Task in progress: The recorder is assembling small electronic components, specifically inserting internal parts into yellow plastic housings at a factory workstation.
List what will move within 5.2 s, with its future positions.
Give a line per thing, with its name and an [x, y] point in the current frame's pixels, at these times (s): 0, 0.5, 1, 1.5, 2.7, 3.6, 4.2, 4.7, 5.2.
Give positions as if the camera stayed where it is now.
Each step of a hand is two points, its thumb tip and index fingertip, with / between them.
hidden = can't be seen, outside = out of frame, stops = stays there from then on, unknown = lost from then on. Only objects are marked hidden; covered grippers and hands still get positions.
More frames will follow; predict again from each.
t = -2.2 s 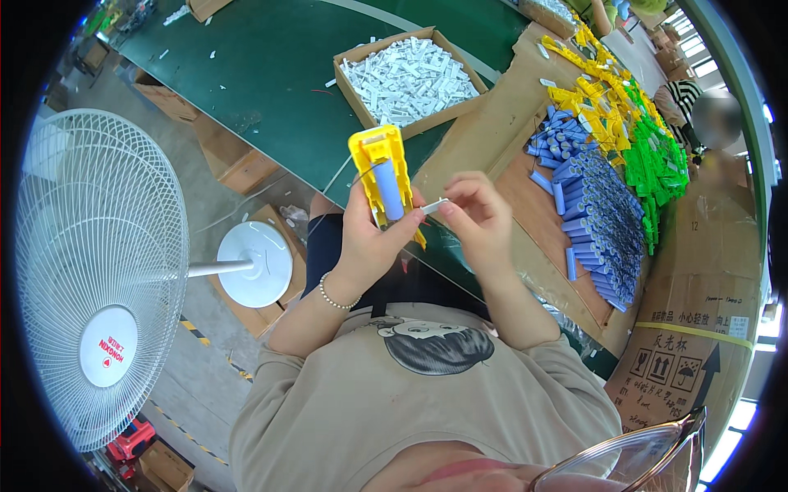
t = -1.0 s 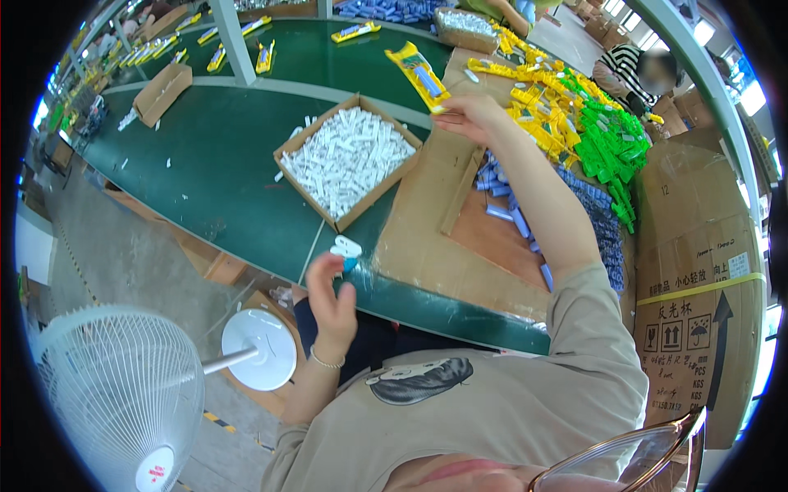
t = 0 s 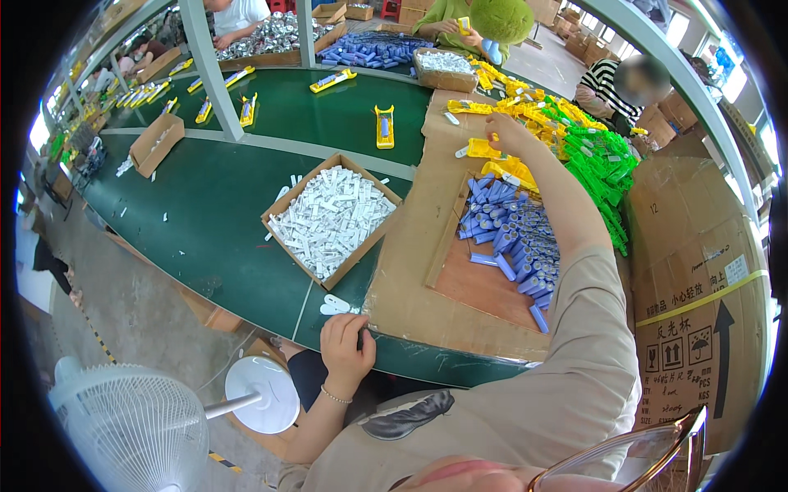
yellow plastic housing: [481, 149] [458, 150] [461, 136] [361, 304] [392, 329] [414, 334] [414, 368] [415, 387] [387, 327]
left hand: [366, 333]/[366, 320] [363, 322]/[362, 310] [366, 326]/[365, 314] [387, 347]/[365, 290] [385, 340]/[395, 311] [415, 360]/[414, 327] [405, 362]/[407, 335] [412, 375]/[390, 324] [399, 360]/[378, 321]
right hand: [497, 147]/[493, 142] [462, 150]/[459, 139] [479, 119]/[479, 110] [428, 316]/[404, 270] [424, 315]/[427, 311] [429, 308]/[429, 296] [433, 337]/[413, 308] [422, 364]/[394, 338] [408, 340]/[406, 332]

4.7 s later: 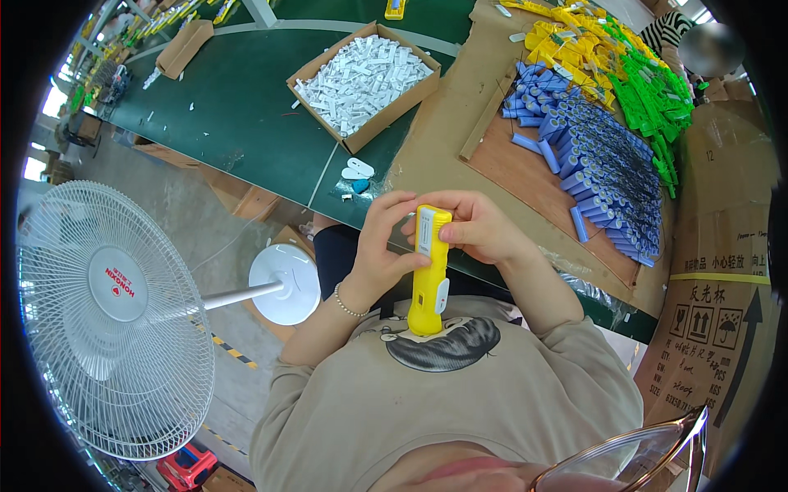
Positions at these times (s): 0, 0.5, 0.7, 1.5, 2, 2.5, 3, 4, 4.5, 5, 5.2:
yellow plastic housing: [430, 267] [410, 197] [404, 191] [414, 204] [419, 210] [404, 216] [356, 211] [327, 179] [392, 189] [408, 203] [407, 208]
blue cylindrical battery: [526, 144] [526, 144] [526, 144] [499, 146] [427, 206] [404, 207] [354, 203] [327, 181] [392, 190] [411, 192] [411, 195]
small white plastic piece: hidden hidden hidden hidden hidden hidden hidden [382, 177] [411, 208] [412, 158] [412, 161]
left hand: [430, 255]/[411, 190] [417, 237]/[400, 189] [412, 227]/[400, 184] [422, 230]/[416, 187] [427, 236]/[423, 193] [415, 235]/[409, 197] [366, 222]/[360, 194] [369, 196]/[339, 164] [410, 213]/[391, 176] [421, 214]/[417, 193] [419, 216]/[418, 190]
right hand: [440, 238]/[414, 206] [430, 213]/[429, 204] [421, 237]/[431, 238] [495, 155]/[501, 139] [426, 212]/[433, 194] [405, 196]/[393, 176] [357, 87]/[359, 84] [388, 179]/[381, 171] [423, 201]/[433, 198] [420, 158]/[425, 172] [427, 160]/[445, 174]

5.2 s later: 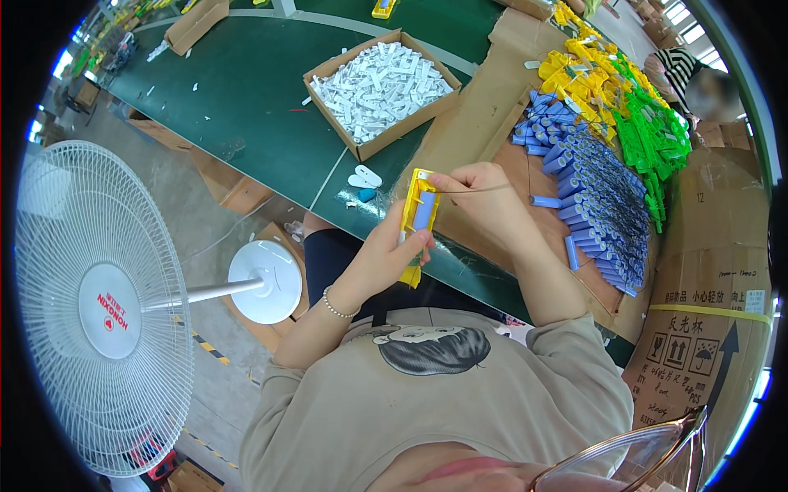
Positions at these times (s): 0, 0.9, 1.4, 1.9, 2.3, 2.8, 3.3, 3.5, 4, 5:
yellow plastic housing: [417, 224] [437, 47] [448, 21] stops
yellow plastic housing: hidden hidden hidden [552, 85] [525, 81] [359, 170] [371, 175] [421, 216] [440, 221] [435, 228]
blue cylindrical battery: [424, 212] [466, 52] [450, 22] stops
left hand: [426, 232]/[427, 206] [381, 215]/[378, 176] [410, 227]/[413, 202] [410, 221]/[413, 199] [417, 212]/[409, 174] [350, 199]/[375, 156] [372, 208]/[377, 171] [404, 233]/[426, 208] [432, 253]/[446, 222] [439, 265]/[430, 204]
right hand: [441, 177]/[455, 193] [488, 69]/[479, 66] [505, 58]/[508, 57] [565, 96]/[558, 74] [518, 98]/[532, 63] [394, 265]/[376, 206] [490, 231]/[491, 209] [511, 220]/[510, 205] [474, 199]/[479, 187] [448, 220]/[445, 189]

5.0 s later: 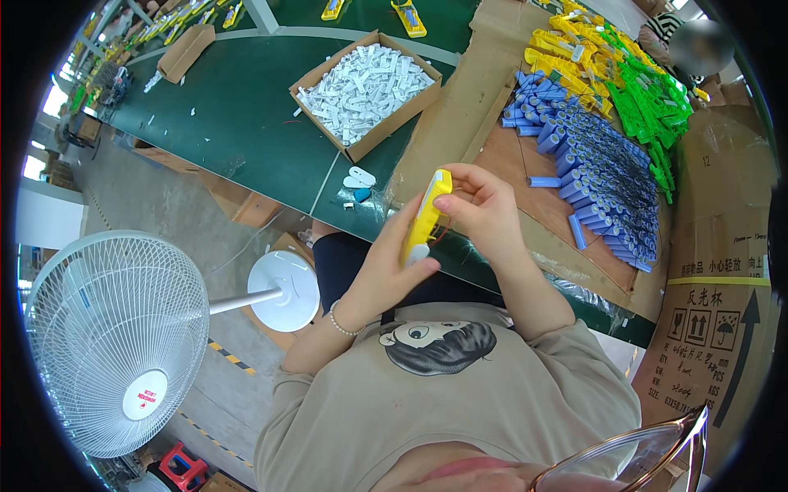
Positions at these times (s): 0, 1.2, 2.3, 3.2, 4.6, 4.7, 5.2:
yellow plastic housing: [426, 219] [416, 212] [369, 208] [278, 219] [449, 5] [424, 13] [424, 13]
blue cylindrical battery: [544, 182] [528, 174] [384, 200] [288, 212] [450, 4] [425, 13] [425, 13]
left hand: [434, 256]/[420, 196] [418, 237]/[420, 204] [421, 236]/[415, 207] [343, 223]/[339, 197] [416, 223]/[413, 197] [410, 225]/[410, 203] [405, 221]/[407, 204]
right hand: [435, 209]/[431, 180] [533, 187]/[532, 174] [402, 199]/[418, 167] [348, 112]/[342, 104] [448, 31]/[446, 36] [439, 36]/[441, 44] [587, 104]/[584, 94]

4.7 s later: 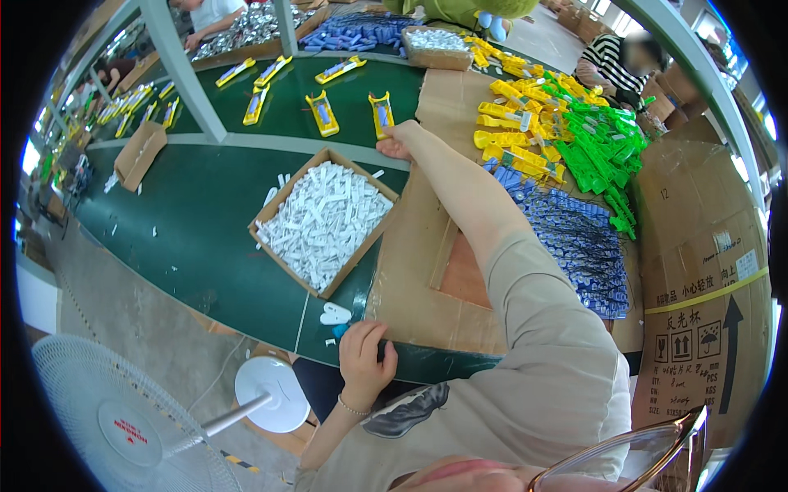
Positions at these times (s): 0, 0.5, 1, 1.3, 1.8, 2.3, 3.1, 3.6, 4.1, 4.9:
yellow plastic housing: [523, 160] [516, 154] [542, 134] [448, 318] [416, 337] [397, 401] [405, 360] [428, 358] [436, 409] [400, 359]
yellow plastic housing: hidden hidden [515, 141] [424, 243] [415, 252] [407, 259] stops
right hand: [385, 128]/[388, 135] [538, 168]/[534, 158] [547, 142]/[545, 128] [458, 252]/[448, 234] [452, 257]/[453, 220] [423, 353]/[406, 304] [492, 343]/[465, 337] [453, 323]/[452, 343] [434, 346]/[423, 301] [419, 353]/[419, 340]

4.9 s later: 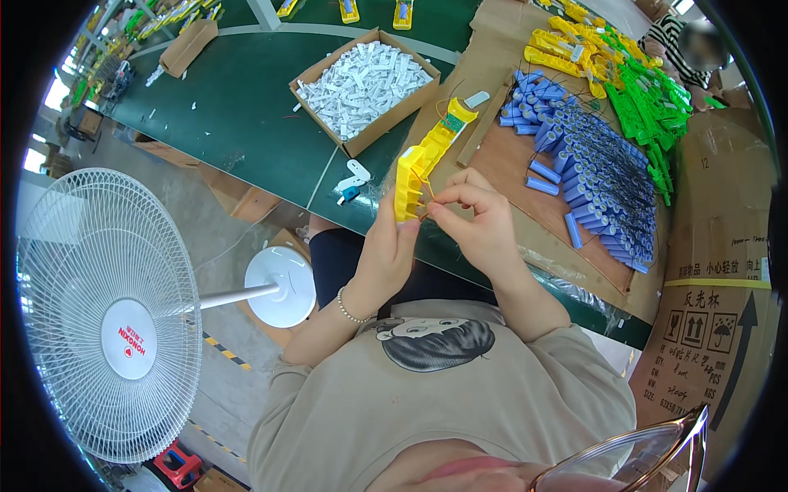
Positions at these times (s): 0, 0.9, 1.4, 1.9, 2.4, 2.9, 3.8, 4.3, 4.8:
yellow plastic housing: [410, 188] [413, 204] [423, 207] [415, 202] [366, 221] [342, 229] [396, 198] [407, 222] [458, 18]
blue cylindrical battery: [542, 186] [539, 188] [435, 203] [418, 201] [358, 212] [332, 220] [394, 194] [408, 206] [458, 13]
small white plastic piece: hidden hidden hidden hidden hidden hidden [398, 162] [413, 167] hidden
left hand: [418, 221]/[409, 184] [417, 224]/[418, 188] [429, 236]/[424, 189] [422, 232]/[416, 189] [373, 230]/[370, 197] [352, 232]/[345, 206] [407, 215]/[394, 183] [417, 230]/[421, 201] [409, 218]/[399, 187]
right hand: [432, 216]/[436, 203] [539, 190]/[538, 184] [432, 200]/[444, 185] [417, 204]/[429, 182] [368, 151]/[364, 136] [351, 98]/[354, 94] [416, 167]/[412, 160] [426, 165]/[428, 156] [457, 27]/[453, 27]

